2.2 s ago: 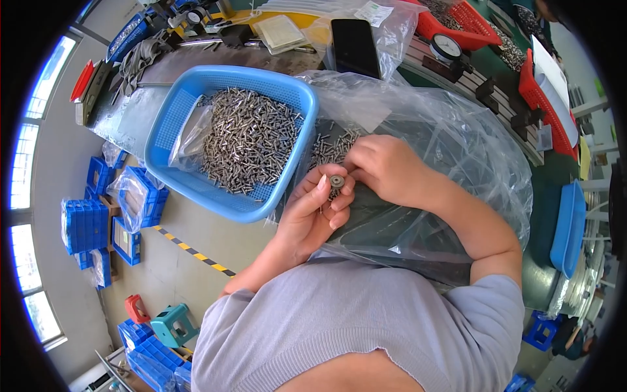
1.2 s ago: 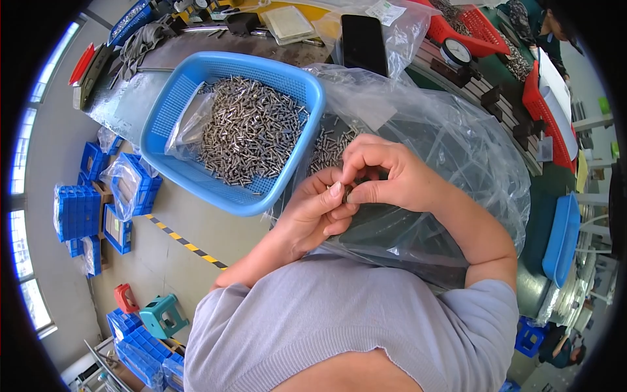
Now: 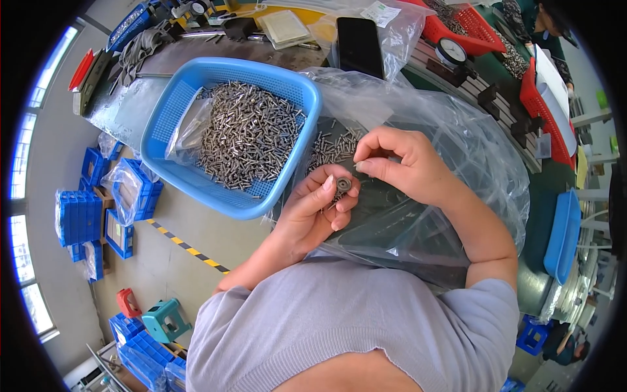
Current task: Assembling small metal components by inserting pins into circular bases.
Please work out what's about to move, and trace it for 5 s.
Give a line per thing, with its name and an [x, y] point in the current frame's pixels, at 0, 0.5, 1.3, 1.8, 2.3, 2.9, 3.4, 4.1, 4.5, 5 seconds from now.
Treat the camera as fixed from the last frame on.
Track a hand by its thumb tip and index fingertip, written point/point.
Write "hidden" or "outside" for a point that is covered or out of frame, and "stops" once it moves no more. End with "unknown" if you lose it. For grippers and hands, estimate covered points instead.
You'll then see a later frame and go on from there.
round metal base: [343, 185] [345, 190] [347, 187] [334, 177] [279, 153] [212, 126] [368, 216] [377, 225] [378, 230] [382, 236]
small metal pin: [356, 165] [346, 187] [349, 183] hidden hidden hidden hidden hidden hidden hidden
left hand: [328, 175]/[345, 178] [331, 177]/[348, 179] [334, 176]/[350, 181] [315, 172]/[335, 168] [215, 114]/[222, 102] [204, 131]/[215, 119] [367, 212]/[371, 208] [377, 234]/[378, 228] [379, 239]/[379, 234] [381, 246]/[382, 239]
right hand: [364, 173]/[365, 164] [357, 187]/[358, 182] [358, 186]/[361, 174] [358, 159]/[359, 152] [355, 169]/[354, 162] [354, 168]/[351, 158] [372, 144]/[365, 125] [381, 122]/[374, 113] [398, 115]/[390, 108] [370, 133]/[357, 122]

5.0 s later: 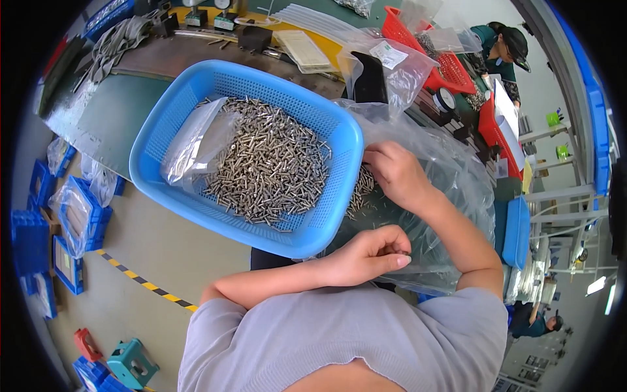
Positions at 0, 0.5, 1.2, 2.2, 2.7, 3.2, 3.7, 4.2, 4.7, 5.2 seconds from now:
round metal base: [405, 254] [401, 251] [371, 262] [381, 238] [376, 229] [376, 226] [377, 227] [375, 219] [383, 227] [378, 224]
small metal pin: hidden hidden hidden [385, 180] [382, 185] [382, 221] [383, 214] [384, 207] hidden hidden
left hand: [407, 262]/[404, 257] [400, 253]/[400, 248] [368, 266]/[370, 252] [377, 241]/[378, 228] [375, 228]/[374, 217] [371, 223]/[372, 218] [376, 222]/[374, 217] [368, 219]/[372, 210] [378, 230]/[378, 220] [375, 223]/[374, 213]
right hand: [377, 166]/[368, 156] [355, 171]/[354, 161] [361, 196]/[363, 190] [388, 177]/[382, 171] [388, 186]/[390, 182] [391, 219]/[388, 214] [383, 229]/[383, 219] [395, 210]/[394, 200] [393, 192]/[391, 184] [394, 199]/[393, 195]

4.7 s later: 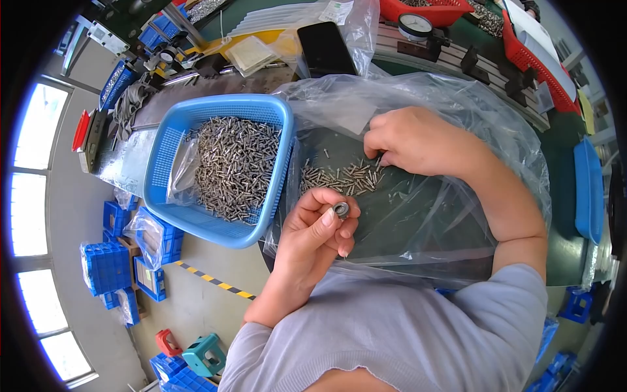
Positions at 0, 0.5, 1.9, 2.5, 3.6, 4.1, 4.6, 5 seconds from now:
round metal base: [341, 209] [342, 206] [331, 196] [334, 199] [338, 208] [336, 200] stops
left hand: [329, 214]/[337, 200] [329, 206]/[339, 193] [313, 193]/[334, 187] [317, 197]/[334, 190] [325, 201]/[341, 196] [319, 196]/[338, 189] stops
right hand: [385, 161]/[379, 152] [365, 170]/[369, 165] [347, 187]/[353, 178] [376, 164]/[374, 157] [349, 211]/[347, 197] [364, 148]/[361, 142] [366, 168]/[363, 159] [354, 179]/[351, 176]

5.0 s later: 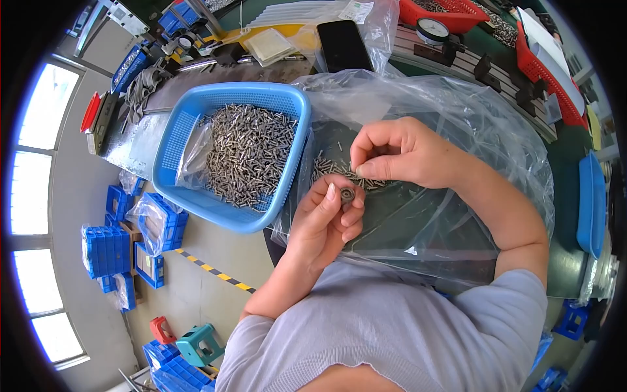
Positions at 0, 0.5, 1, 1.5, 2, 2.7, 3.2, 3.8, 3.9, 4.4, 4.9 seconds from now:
small metal pin: [340, 146] [340, 146] [340, 146] [340, 146] [340, 146] [340, 146] [349, 150] [346, 187] [345, 189] hidden hidden
small metal pin: [354, 173] [346, 191] hidden hidden hidden hidden hidden hidden hidden hidden hidden
right hand: [366, 172]/[364, 169] [358, 191]/[355, 188] [357, 195]/[355, 189] [358, 197]/[356, 189] [356, 200]/[350, 189] [364, 147]/[354, 139] [361, 148]/[360, 142] [356, 185]/[360, 180] [355, 185]/[359, 180] [352, 197]/[352, 188] [356, 195]/[358, 184]

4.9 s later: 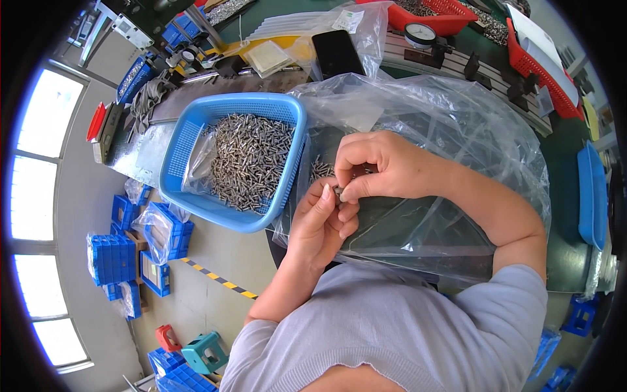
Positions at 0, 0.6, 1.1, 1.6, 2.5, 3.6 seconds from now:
small metal pin: hidden hidden [352, 165] [340, 193] [336, 191] hidden
right hand: [351, 195]/[352, 185] [369, 161]/[363, 153] [362, 164]/[358, 158] [353, 189]/[350, 181] [352, 191]/[350, 183] [350, 181]/[350, 173]

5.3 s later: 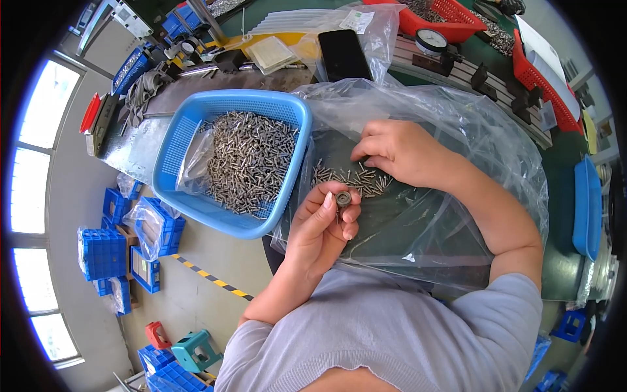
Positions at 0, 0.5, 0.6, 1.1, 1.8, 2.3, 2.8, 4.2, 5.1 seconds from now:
right hand: [370, 158]/[363, 152] [362, 183]/[362, 177] [359, 189]/[360, 184] [356, 198]/[356, 190] [358, 175]/[355, 167] [360, 172]/[357, 164] [354, 185]/[358, 181] [368, 163]/[365, 156] [358, 172]/[363, 167]

